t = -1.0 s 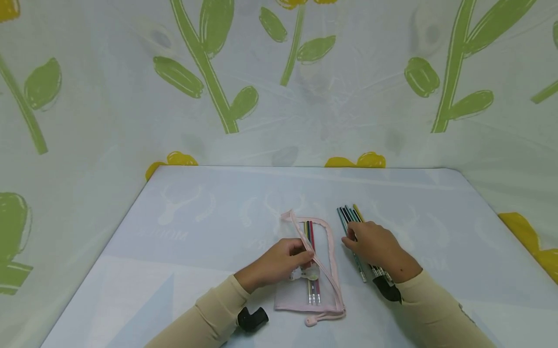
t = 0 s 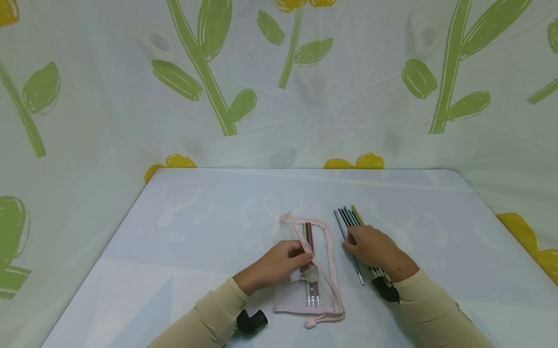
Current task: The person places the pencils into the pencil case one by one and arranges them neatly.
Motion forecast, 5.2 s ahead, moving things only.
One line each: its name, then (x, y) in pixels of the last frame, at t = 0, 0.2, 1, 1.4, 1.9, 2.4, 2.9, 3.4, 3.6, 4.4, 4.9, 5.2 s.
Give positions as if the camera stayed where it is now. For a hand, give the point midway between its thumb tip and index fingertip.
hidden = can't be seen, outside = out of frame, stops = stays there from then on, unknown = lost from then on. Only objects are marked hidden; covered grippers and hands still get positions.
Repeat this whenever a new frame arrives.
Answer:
light blue striped pencil: (348, 246) (348, 246) (348, 243) (347, 238) (344, 230) (342, 228) (340, 228) (337, 231) (336, 231) (334, 233) (331, 236) (328, 239)
right hand: (346, 249) (345, 249) (348, 246) (347, 240) (343, 232) (341, 222) (340, 218) (336, 220) (335, 222) (333, 224) (329, 224) (327, 227)

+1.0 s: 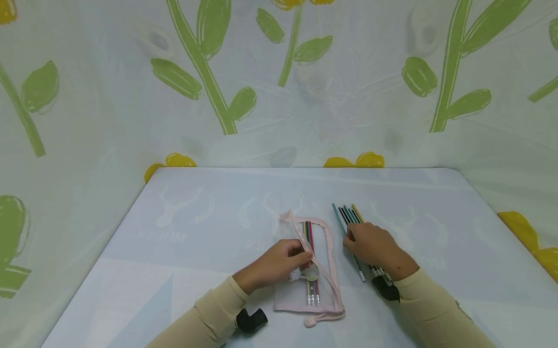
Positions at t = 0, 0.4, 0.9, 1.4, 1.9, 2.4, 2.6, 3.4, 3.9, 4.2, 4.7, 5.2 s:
light blue striped pencil: (348, 242) (347, 237) (344, 229) (342, 227) (340, 227) (336, 229) (336, 230) (334, 232) (331, 234) (328, 238) (324, 250) (320, 257)
right hand: (348, 245) (347, 239) (343, 231) (341, 220) (340, 217) (336, 219) (335, 221) (333, 223) (329, 222) (327, 226) (322, 234) (318, 241)

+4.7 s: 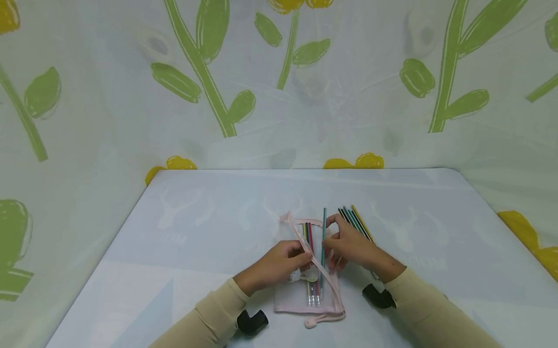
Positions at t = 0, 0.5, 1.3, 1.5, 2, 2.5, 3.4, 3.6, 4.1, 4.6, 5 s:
light blue striped pencil: (323, 251) (320, 258) (317, 261) stops
right hand: (322, 235) (317, 242) (312, 246) (311, 247) (309, 250) (309, 252) (314, 248) (318, 247) (328, 240) (339, 235) (343, 234)

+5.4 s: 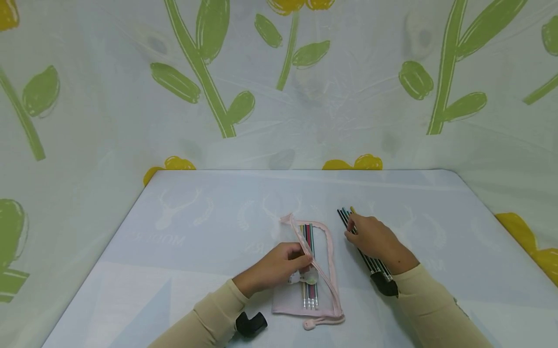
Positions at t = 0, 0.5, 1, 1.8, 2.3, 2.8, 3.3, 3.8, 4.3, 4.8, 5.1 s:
dark green striped pencil: (356, 246) (356, 245) (353, 245) (348, 234) (341, 224) (337, 226) (331, 232) (327, 237) (325, 243) (322, 257) (321, 260)
right hand: (346, 235) (348, 236) (348, 241) (345, 233) (341, 224) (336, 219) (332, 218) (327, 223) (324, 229) (319, 239) (318, 242)

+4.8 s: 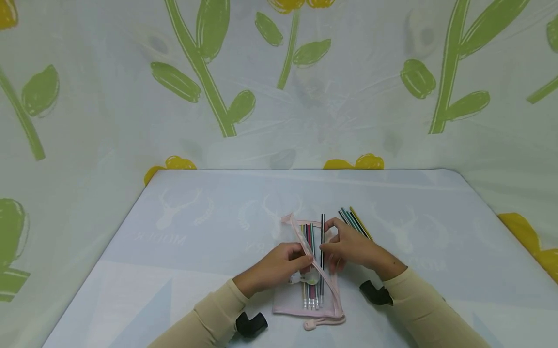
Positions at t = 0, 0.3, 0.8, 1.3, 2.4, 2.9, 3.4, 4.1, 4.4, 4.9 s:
right hand: (320, 239) (319, 242) (315, 247) (313, 250) (322, 239) (336, 235) (345, 233) (349, 235) (350, 236) (351, 240)

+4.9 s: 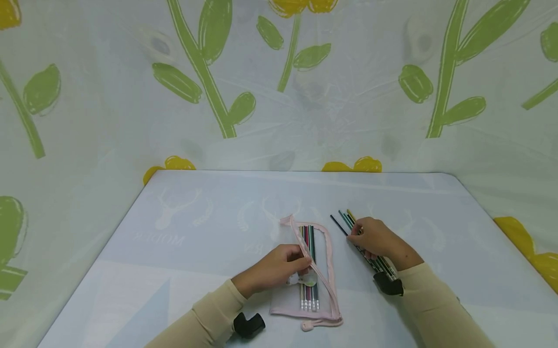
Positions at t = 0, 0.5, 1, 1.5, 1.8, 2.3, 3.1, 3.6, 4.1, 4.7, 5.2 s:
dark blue striped pencil: (356, 246) (354, 247) (352, 241) (348, 231) (346, 223) (339, 227) (330, 241) (325, 251) (324, 254) (324, 255) (322, 261)
right hand: (349, 241) (348, 244) (346, 238) (344, 227) (342, 220) (338, 220) (330, 228) (326, 235) (324, 236) (323, 236) (318, 240)

